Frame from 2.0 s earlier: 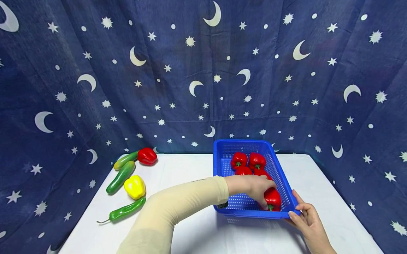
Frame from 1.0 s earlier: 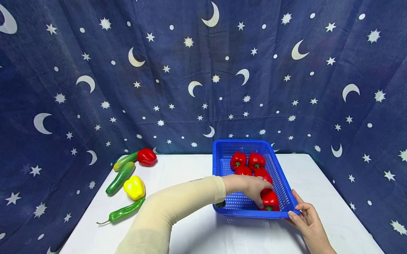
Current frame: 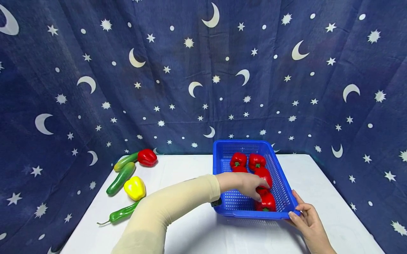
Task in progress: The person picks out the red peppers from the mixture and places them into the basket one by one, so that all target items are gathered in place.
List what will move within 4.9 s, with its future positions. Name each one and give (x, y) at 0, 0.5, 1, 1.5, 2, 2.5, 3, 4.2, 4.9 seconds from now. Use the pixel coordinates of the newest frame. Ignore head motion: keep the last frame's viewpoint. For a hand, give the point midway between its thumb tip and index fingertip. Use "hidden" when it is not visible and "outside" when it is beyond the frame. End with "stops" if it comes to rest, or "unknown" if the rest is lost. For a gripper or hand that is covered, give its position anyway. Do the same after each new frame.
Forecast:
red bell pepper: (148, 158) (148, 158) (148, 158) (148, 158) (148, 158) (148, 158) (148, 157) (150, 157) (162, 163)
left hand: (268, 196) (258, 178) (226, 160) (199, 154) (179, 162) (164, 159) (152, 158) (152, 158) (162, 162)

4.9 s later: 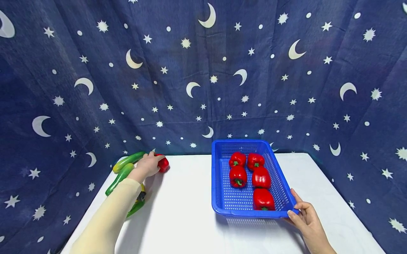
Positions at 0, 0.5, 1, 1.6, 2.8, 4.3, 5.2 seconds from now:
red bell pepper: (161, 164) (165, 165) (166, 167) (166, 170) (168, 171) (191, 156) (224, 171)
left hand: (161, 163) (165, 162) (165, 167) (169, 166) (170, 169) (192, 153) (227, 168)

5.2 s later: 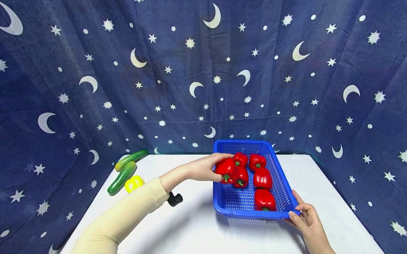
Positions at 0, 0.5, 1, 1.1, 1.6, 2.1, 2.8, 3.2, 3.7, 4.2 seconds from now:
red bell pepper: (226, 171) (241, 185) (242, 193) (243, 195) (244, 198) stops
left hand: (229, 168) (244, 184) (245, 193) (245, 194) (245, 195) (245, 197) (246, 200) (246, 199) (244, 190) (233, 174)

